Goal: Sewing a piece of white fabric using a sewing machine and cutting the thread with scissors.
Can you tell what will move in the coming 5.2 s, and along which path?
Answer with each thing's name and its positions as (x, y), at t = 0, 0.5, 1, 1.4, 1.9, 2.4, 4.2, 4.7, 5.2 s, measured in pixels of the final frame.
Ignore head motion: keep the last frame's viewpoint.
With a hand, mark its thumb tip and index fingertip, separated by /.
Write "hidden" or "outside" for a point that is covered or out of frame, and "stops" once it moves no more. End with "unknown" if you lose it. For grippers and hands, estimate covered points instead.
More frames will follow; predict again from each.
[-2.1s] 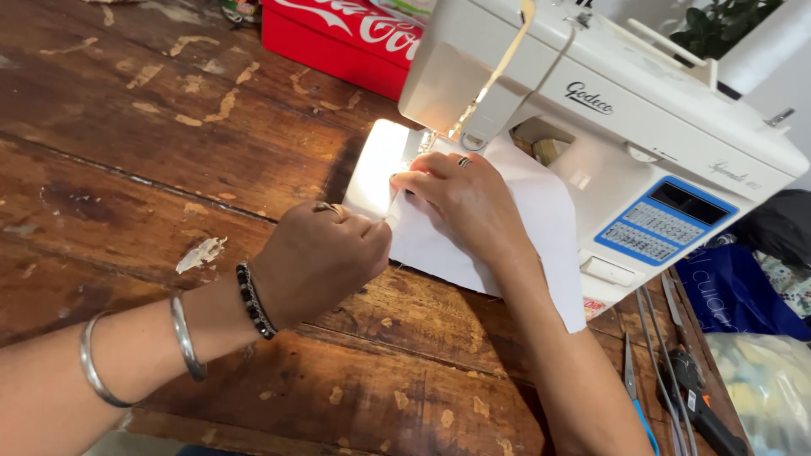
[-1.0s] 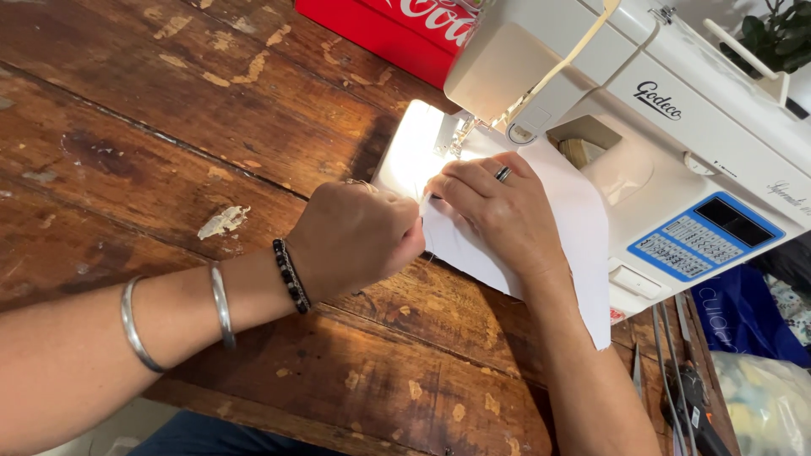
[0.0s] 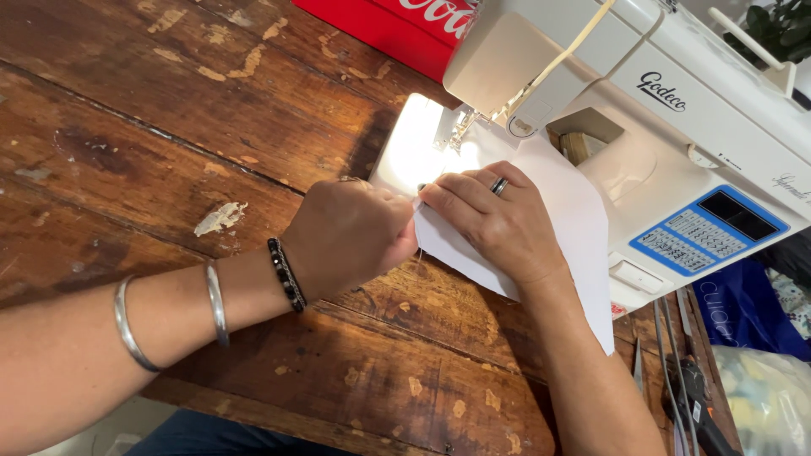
white fabric piece: (545, 225) (551, 219) (541, 213) (544, 215) (546, 213) (544, 212) (539, 172) (521, 195) (526, 198)
left hand: (399, 229)/(385, 235) (403, 244)/(393, 233) (389, 248)/(390, 248) (387, 248)/(387, 248) (403, 221)/(383, 235) (394, 240)/(386, 250) (411, 243)/(452, 187) (399, 240)/(440, 203) (399, 248)/(446, 206)
right hand: (430, 200)/(429, 196) (456, 184)/(455, 182) (460, 194)/(446, 190) (471, 178)/(452, 174) (453, 192)/(439, 190) (457, 195)/(442, 199) (472, 234)/(444, 207) unknown

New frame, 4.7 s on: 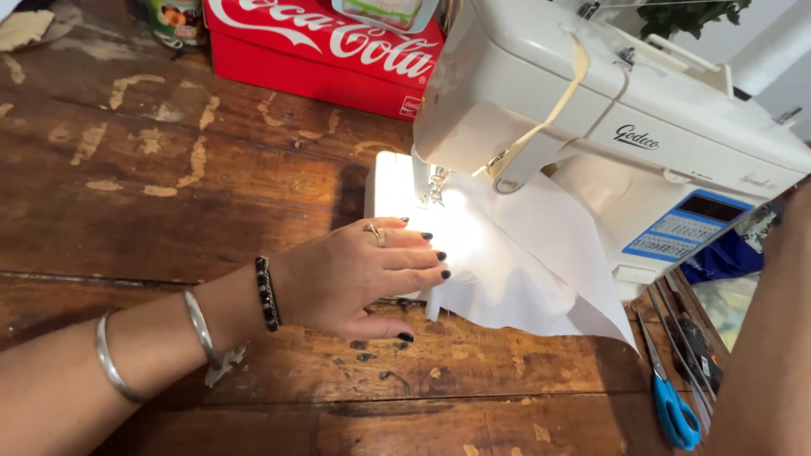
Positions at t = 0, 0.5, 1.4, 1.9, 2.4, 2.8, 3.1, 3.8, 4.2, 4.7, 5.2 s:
white fabric piece: (522, 256) (526, 255) (549, 237) (543, 225) (549, 224) (540, 223) (539, 224) (537, 223) (536, 217) (534, 213) (520, 216)
left hand: (414, 331)/(443, 278) (417, 338)/(448, 277) (427, 335)/(448, 271) (425, 330)/(445, 264) (423, 325)/(443, 259) (422, 323)/(442, 255) (423, 321)/(442, 250) (416, 312)/(439, 237) (419, 305)/(440, 232) (424, 294)/(439, 225) (422, 277)/(429, 223)

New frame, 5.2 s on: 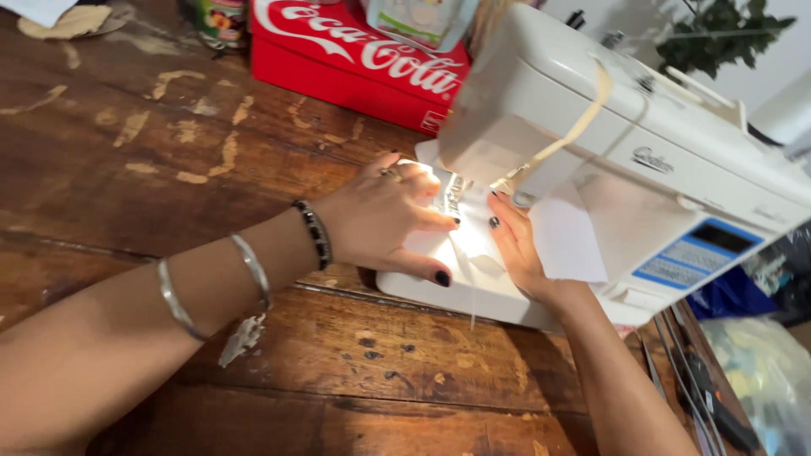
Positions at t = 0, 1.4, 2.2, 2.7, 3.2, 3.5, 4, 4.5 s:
white fabric piece: (539, 231) (545, 212) (549, 216) (553, 209) (558, 217) (555, 215) stops
left hand: (442, 281)/(450, 230) (460, 241)/(431, 239) (454, 240)/(429, 254) (450, 240)/(435, 246) (451, 236)/(424, 253) (446, 242)/(423, 252) (441, 242)/(424, 249) (437, 245)/(428, 251)
right hand: (498, 226)/(492, 201) (472, 233)/(467, 226) (485, 238)/(472, 235) (468, 234)/(476, 237) (468, 226)/(476, 233) (468, 226)/(478, 235) (466, 231)/(476, 235) (480, 251)/(463, 256)

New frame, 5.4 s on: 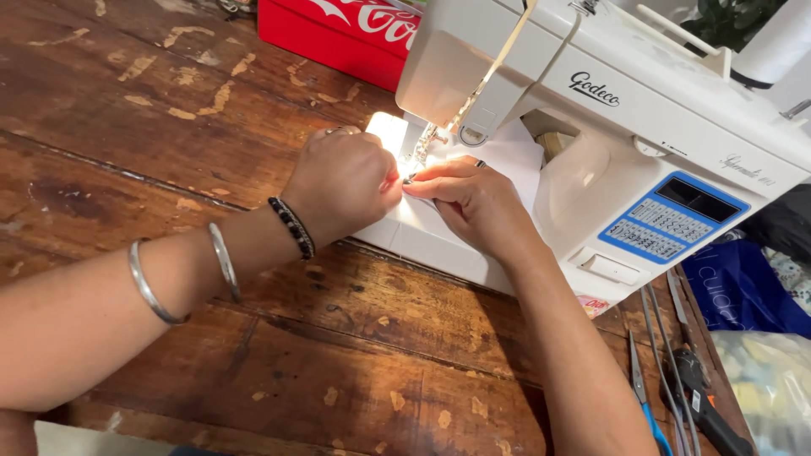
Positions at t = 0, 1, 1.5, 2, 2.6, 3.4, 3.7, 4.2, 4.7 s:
white fabric piece: (494, 160) (508, 162) (487, 156) (460, 151) (453, 150) (446, 147) (450, 141) (460, 146) (486, 160)
left hand: (395, 184)/(373, 194) (398, 174)/(392, 193) (384, 175)/(389, 181) (368, 187)/(405, 182) (364, 206)/(398, 182) (362, 219)/(401, 184) (362, 217)/(401, 182) (399, 176)/(368, 178) (401, 190)/(388, 195)
right hand: (432, 194)/(408, 194) (435, 185)/(430, 194) (445, 205)/(411, 193) (455, 205)/(431, 201) (473, 204)/(445, 191) (491, 201)/(478, 184) (437, 180)/(423, 170) (441, 192)/(417, 184) (446, 207)/(428, 199)

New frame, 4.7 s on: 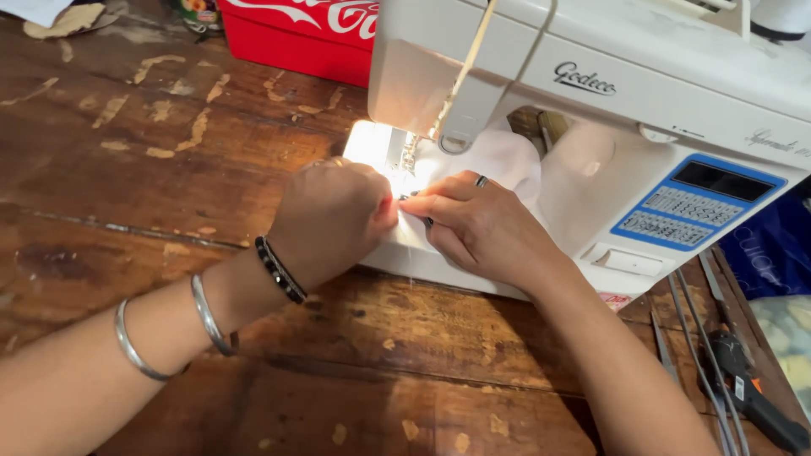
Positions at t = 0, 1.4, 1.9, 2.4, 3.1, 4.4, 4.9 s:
white fabric piece: (469, 162) (487, 155) (496, 151) (497, 154) (456, 182) (434, 180) (437, 184)
left hand: (384, 205)/(370, 213) (384, 203)/(368, 214) (389, 205)/(382, 214) (387, 197)/(382, 213) (381, 229)/(391, 197) (358, 288)/(390, 222) (361, 295)/(391, 224)
right hand: (431, 220)/(411, 214) (411, 187)/(423, 196) (429, 197)/(434, 207) (434, 203)/(435, 209) (424, 232)/(390, 217) unknown

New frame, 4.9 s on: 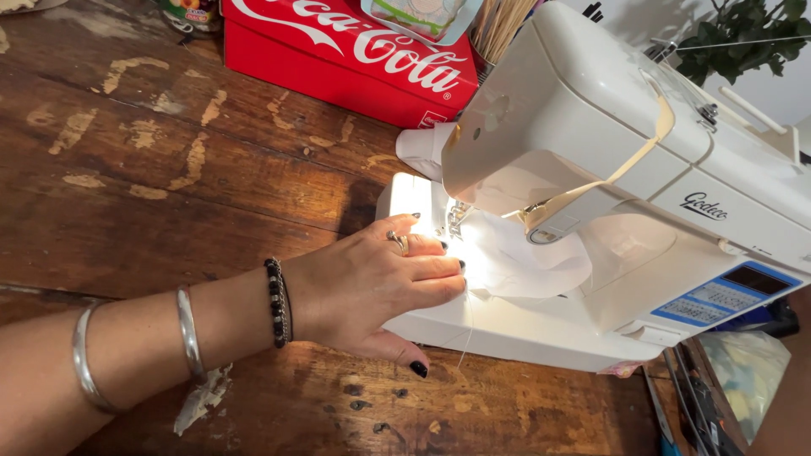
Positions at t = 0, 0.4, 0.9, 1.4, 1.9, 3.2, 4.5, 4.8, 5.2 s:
white fabric piece: (509, 253) (511, 255) (515, 255) (512, 246) (506, 240) (494, 239) (557, 222) (549, 215) (553, 216)
left hand: (429, 367)/(454, 287) (434, 374)/(452, 287) (437, 375)/(460, 282) (439, 373)/(464, 276) (442, 371)/(467, 266) (432, 375)/(462, 254) (447, 368)/(460, 245) (414, 231)/(417, 213) (435, 142)/(418, 155)

